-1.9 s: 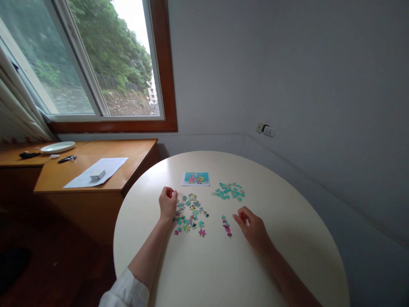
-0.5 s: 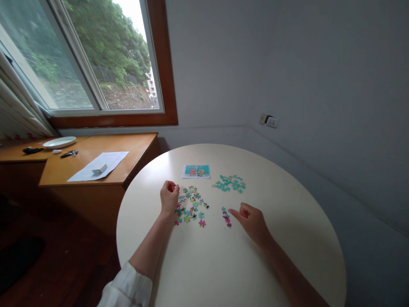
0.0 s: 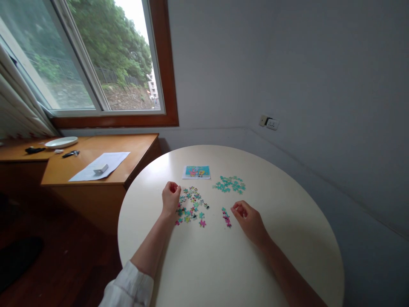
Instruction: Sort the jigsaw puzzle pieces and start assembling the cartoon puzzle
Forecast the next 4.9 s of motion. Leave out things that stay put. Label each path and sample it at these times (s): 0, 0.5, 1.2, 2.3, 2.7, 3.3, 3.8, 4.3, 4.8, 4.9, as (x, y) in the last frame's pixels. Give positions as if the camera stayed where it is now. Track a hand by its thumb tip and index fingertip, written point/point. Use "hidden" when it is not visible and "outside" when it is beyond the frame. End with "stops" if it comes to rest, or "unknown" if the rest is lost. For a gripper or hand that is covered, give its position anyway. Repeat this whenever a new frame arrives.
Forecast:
left hand: (180, 186)/(178, 189) (181, 187)/(179, 188) (178, 187)/(178, 186) (180, 196)/(183, 197) (182, 210)/(186, 211) (191, 210)/(192, 208) stops

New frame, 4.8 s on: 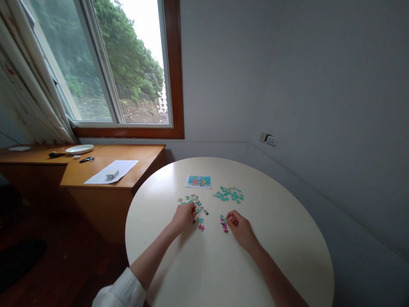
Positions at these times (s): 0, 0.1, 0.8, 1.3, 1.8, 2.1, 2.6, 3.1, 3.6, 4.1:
teal patterned puzzle piece: (196, 210) (196, 210) (203, 216) (207, 219) (210, 226) (213, 224) (214, 217) (215, 218) (218, 225) (217, 225)
left hand: (192, 215)/(194, 214) (193, 213)/(195, 213) (206, 218)/(201, 221) (209, 223)/(205, 226) (211, 230)/(207, 229) (214, 232)/(210, 222) (210, 223)/(213, 215) (211, 224)/(214, 216) (214, 230)/(216, 223) (213, 231)/(216, 225)
right hand: (226, 218)/(227, 221) (226, 218)/(228, 221) (208, 223)/(204, 214) (209, 225)/(206, 220) (213, 230)/(209, 225) (217, 229)/(211, 223) (220, 224)/(214, 218) (221, 225)/(216, 218) (224, 231)/(218, 225) (223, 232)/(217, 225)

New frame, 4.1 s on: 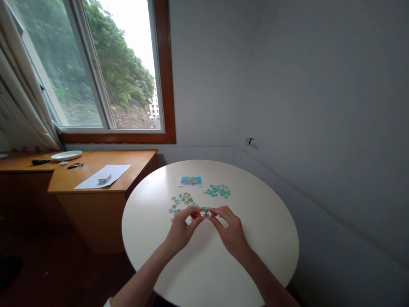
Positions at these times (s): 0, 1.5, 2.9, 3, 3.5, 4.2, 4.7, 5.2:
teal patterned puzzle piece: (206, 211) (205, 213) (210, 211) (209, 211) (202, 207) (190, 206) stops
left hand: (203, 216)/(205, 212) (203, 217)/(203, 213) (169, 201)/(163, 210) (168, 200)/(164, 208) (174, 196)/(173, 197) (169, 194)/(170, 194) (169, 194)/(168, 195) (168, 195)/(167, 196)
right hand: (211, 215)/(206, 210) (211, 216)/(205, 211) (210, 212)/(213, 221) (210, 212)/(212, 219) (204, 208)/(203, 210) (196, 210)/(190, 210) stops

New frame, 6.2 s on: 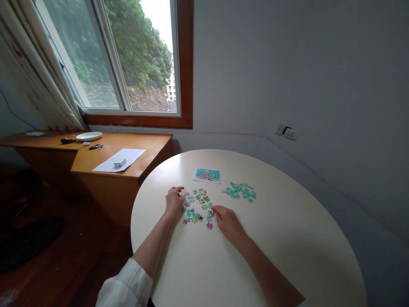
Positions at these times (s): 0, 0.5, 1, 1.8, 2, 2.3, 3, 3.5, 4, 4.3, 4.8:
right hand: (217, 212)/(208, 209) (216, 212)/(208, 210) (212, 214)/(206, 212) (206, 220)/(199, 216) (205, 221)/(199, 216) (206, 220)/(201, 213) (204, 221)/(198, 216) (205, 222)/(199, 220) stops

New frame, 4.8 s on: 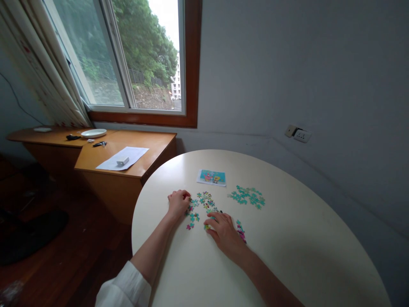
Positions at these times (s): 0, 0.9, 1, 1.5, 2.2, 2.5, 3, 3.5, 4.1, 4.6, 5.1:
yellow-green puzzle piece: (206, 227) (207, 226) (209, 222) (237, 203) (250, 203) (251, 202) hidden hidden hidden hidden hidden
left hand: (187, 197)/(191, 197) (186, 196)/(190, 197) (186, 196)/(190, 196) (209, 196)/(213, 196) (217, 201)/(220, 203) (206, 193)/(210, 193) (197, 189)/(200, 188) (197, 190)/(202, 189) (197, 189)/(202, 189) (205, 199)/(211, 196) (208, 200)/(210, 198)
right hand: (210, 229)/(204, 226) (208, 226)/(203, 226) (211, 223)/(205, 223) (238, 203)/(233, 197) (254, 198)/(251, 200) (254, 199)/(252, 198) (251, 199)/(250, 199) (254, 200)/(250, 199) (249, 200)/(253, 198) (246, 201)/(248, 200) (246, 201)/(247, 201)

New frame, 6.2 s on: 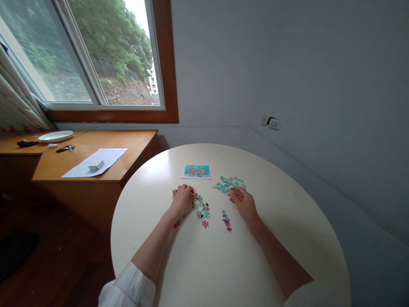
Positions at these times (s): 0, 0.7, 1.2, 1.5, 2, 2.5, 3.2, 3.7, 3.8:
yellow-green puzzle piece: hidden hidden (226, 195) (220, 197) (215, 201) stops
yellow, white and black puzzle piece: (192, 191) (196, 187) (203, 194) (209, 200) (212, 204) stops
left hand: (191, 196)/(194, 194) (192, 187)/(195, 186) (202, 195)/(202, 192) (209, 199)/(207, 197) (215, 202)/(212, 201) stops
right hand: (228, 191)/(230, 190) (230, 191)/(229, 189) (226, 193)/(227, 192) (220, 197)/(220, 194) (216, 201)/(215, 197) (215, 202)/(215, 198) stops

